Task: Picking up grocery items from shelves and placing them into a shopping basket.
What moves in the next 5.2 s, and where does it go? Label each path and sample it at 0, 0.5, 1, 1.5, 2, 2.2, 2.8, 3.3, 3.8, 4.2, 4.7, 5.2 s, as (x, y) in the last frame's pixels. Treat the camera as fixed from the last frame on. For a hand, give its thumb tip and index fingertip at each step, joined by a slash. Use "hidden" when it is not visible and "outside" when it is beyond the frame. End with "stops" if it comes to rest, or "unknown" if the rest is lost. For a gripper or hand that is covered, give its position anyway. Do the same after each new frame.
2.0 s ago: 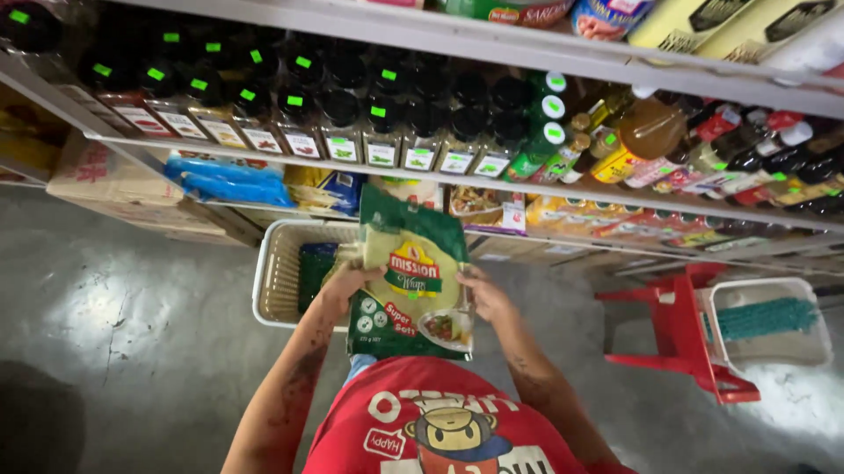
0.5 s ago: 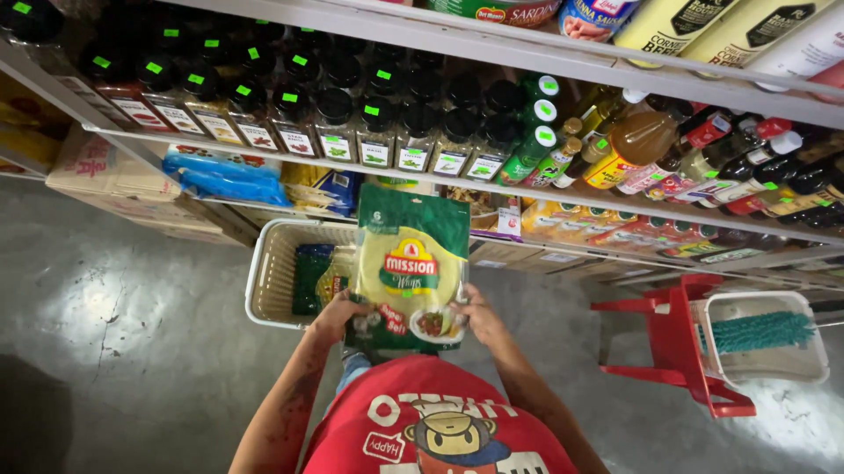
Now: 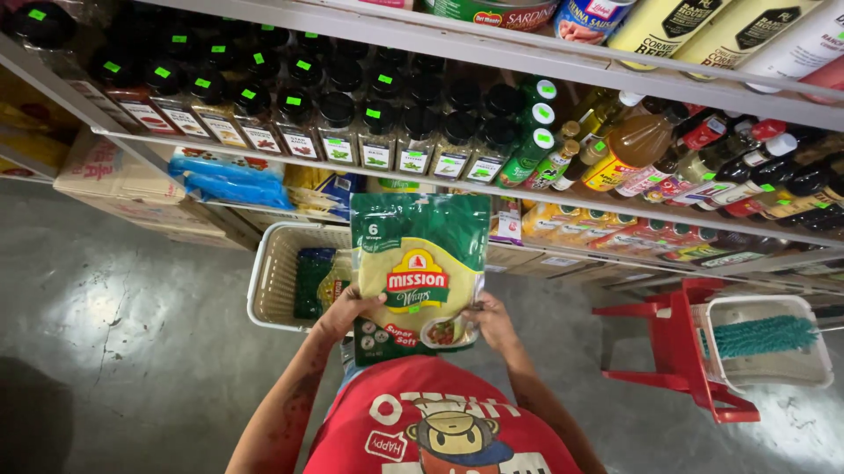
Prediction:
green Mission wraps pack: (417, 279) (443, 256) (452, 246) (449, 259) (426, 299) (416, 295) (423, 287) (410, 217) (394, 210) (399, 208) (409, 183) (409, 183)
green Mission wraps pack: (323, 282) (323, 282) (323, 282) (323, 282) (323, 282) (323, 282) (323, 282) (323, 282) (323, 282) (323, 282) (323, 282) (234, 292)
left hand: (382, 298)/(389, 288) (403, 281)/(409, 269) (406, 274)/(412, 263) (405, 277)/(412, 272) (400, 291)/(403, 282) (390, 322)/(401, 310) (388, 307)/(391, 289) (377, 230)/(371, 211) (348, 210)/(349, 214) (350, 219)/(351, 226) (353, 314)/(354, 313) (353, 316)/(351, 314)
right hand: (463, 313)/(461, 296) (493, 283)/(493, 268) (508, 275)/(508, 263) (511, 280)/(515, 278) (469, 310)/(466, 290) (458, 331)/(457, 306) (448, 316)/(451, 296) (428, 234)/(431, 218) (418, 213)/(425, 196) (422, 213)/(428, 198) (333, 268)/(326, 261) (322, 299)/(316, 292)

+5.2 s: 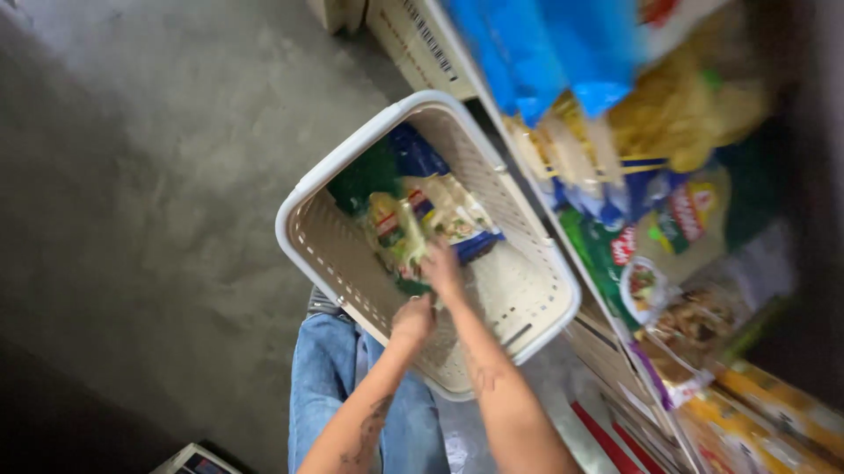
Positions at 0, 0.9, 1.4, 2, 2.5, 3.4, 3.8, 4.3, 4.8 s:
green Mission wraps pack: (392, 224) outside outside outside outside outside outside outside outside
cream shopping basket with white rim: (427, 245) (475, 294) stops
left hand: (430, 311)/(428, 304) outside outside outside outside outside outside outside outside
right hand: (423, 258)/(426, 243) outside outside outside outside outside outside outside outside

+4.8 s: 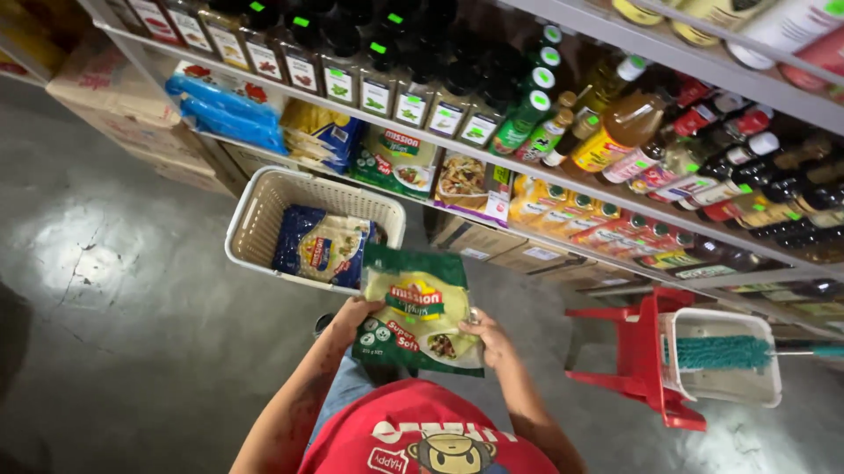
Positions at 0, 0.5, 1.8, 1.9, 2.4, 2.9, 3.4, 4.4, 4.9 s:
green Mission wraps pack: (417, 311) (412, 286) (420, 217) (410, 210) (408, 205) (411, 201) (441, 159) stops
cream shopping basket with white rim: (314, 232) (314, 232) (314, 232) (314, 232) (314, 232) (314, 232) (335, 243) (325, 229) (325, 229)
red plastic chair: (641, 355) (641, 355) (641, 355) (641, 355) (641, 355) (641, 355) (641, 355) (641, 355) (692, 309)
left hand: (386, 304)/(391, 298) (385, 303)/(388, 287) (382, 206)/(383, 208) (376, 204)/(374, 204) (365, 199)/(368, 203) (362, 195)/(364, 204) (381, 263)/(382, 279) (521, 346)/(509, 352) (587, 335)/(576, 339)
right hand: (457, 326)/(455, 313) (446, 325)/(446, 302) (455, 229)/(459, 212) (450, 228)/(449, 217) (449, 214)/(447, 201) (454, 220)/(455, 213) (445, 275)/(443, 275) (654, 334)/(673, 323) (656, 334)/(654, 328)

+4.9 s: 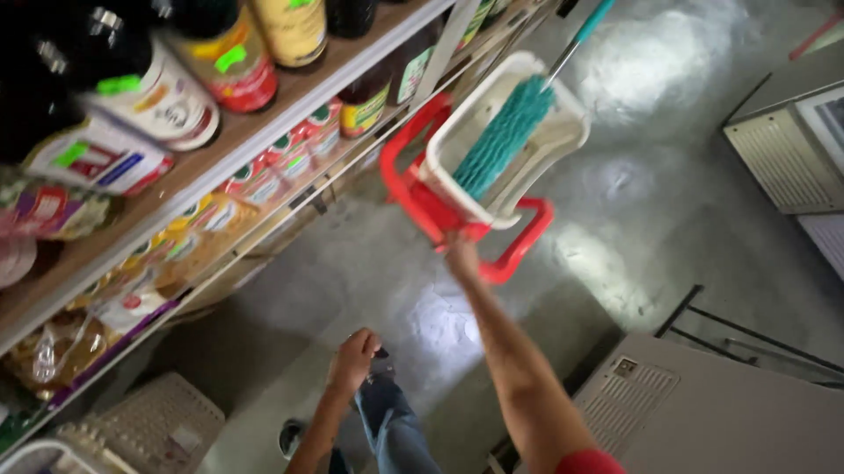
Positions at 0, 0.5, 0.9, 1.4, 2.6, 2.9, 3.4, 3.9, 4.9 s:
cream shopping basket with white rim: (66, 454) (66, 454) (66, 454) (66, 454) (66, 454) (66, 454) (66, 454) outside (210, 380)
red plastic chair: (448, 204) (367, 322) (373, 371) (405, 345) (379, 294) (366, 322) outside outside outside
white plastic bin with teal duster: (505, 138) (449, 257) (444, 311) (558, 350) (546, 403) (528, 428) stops
left hand: (377, 335)/(373, 346) (391, 303)/(366, 290) (378, 346)/(378, 341) (473, 385)/(465, 373) (337, 349)/(290, 328) (329, 386)/(291, 391) outside outside outside
right hand: (453, 239)/(449, 231) (345, 392)/(348, 376) (483, 387)/(472, 384) (529, 454)/(506, 437) outside/(517, 470) (509, 403)/(509, 389) (335, 390)/(326, 378) (130, 467)/(144, 436) (321, 346)/(330, 317)

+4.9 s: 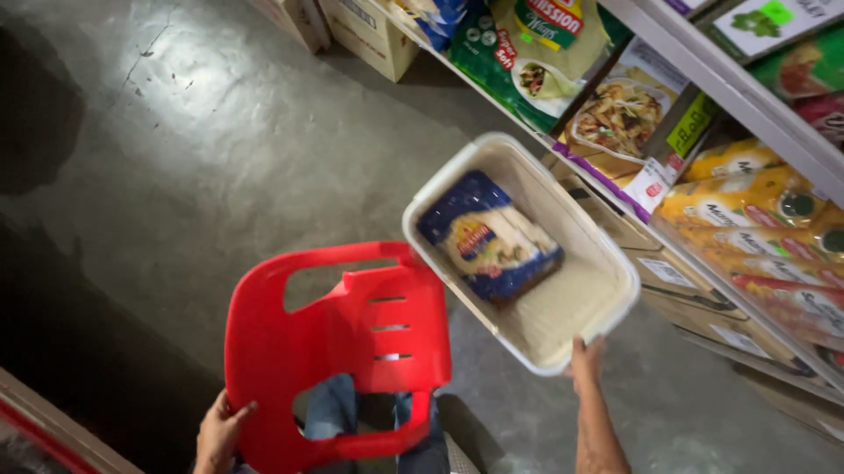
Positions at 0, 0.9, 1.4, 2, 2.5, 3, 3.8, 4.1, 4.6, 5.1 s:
cream shopping basket with white rim: (521, 253) (560, 370) (561, 385) (623, 416) (472, 178) (399, 217) (359, 146) stops
cream shopping basket with white rim: hidden hidden hidden hidden (560, 394) (560, 394) (560, 394) (560, 394) (517, 384) (524, 439)
red plastic chair: (340, 353) (433, 192) stops
left hand: (253, 401)/(245, 383) (451, 249)/(461, 224) (500, 263)/(505, 241) (438, 292)/(429, 271) (305, 173)/(295, 170) (273, 223)/(250, 218) (443, 404)/(474, 404) (482, 353)/(507, 335) (501, 315)/(499, 293) (493, 371)/(499, 357)
right hand: (573, 337)/(592, 333) (550, 461)/(554, 464) outside outside (612, 311)/(623, 308) (517, 285)/(531, 282) (465, 452)/(461, 455) (427, 465)/(424, 460) outside outside

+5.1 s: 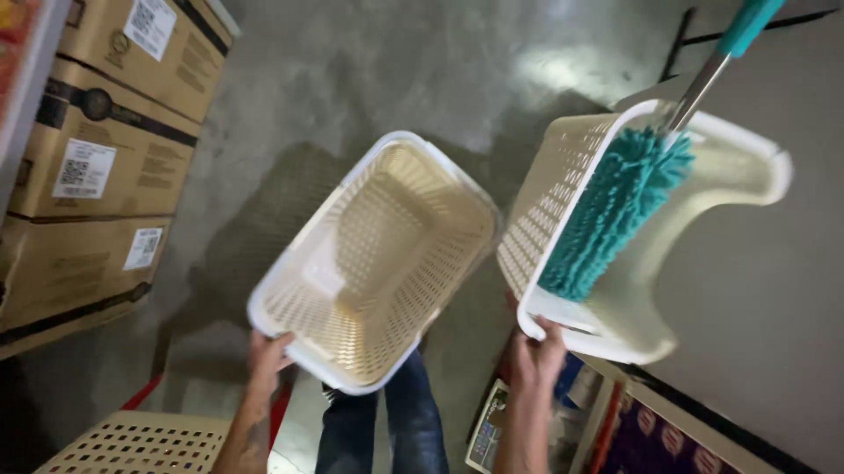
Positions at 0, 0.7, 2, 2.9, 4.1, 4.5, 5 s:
cream shopping basket with white rim: (145, 448) (145, 448) hidden outside hidden hidden hidden
cream shopping basket with white rim: (374, 261) (487, 222) (391, 242) (391, 242) hidden hidden hidden
white plastic bin with teal duster: (633, 230) (578, 275) outside hidden hidden hidden hidden
left hand: (289, 335)/(274, 321) (447, 373)/(435, 342) outside outside unknown
right hand: (537, 322)/(540, 302) (504, 366)/(504, 347) outside/(133, 457) outside unknown

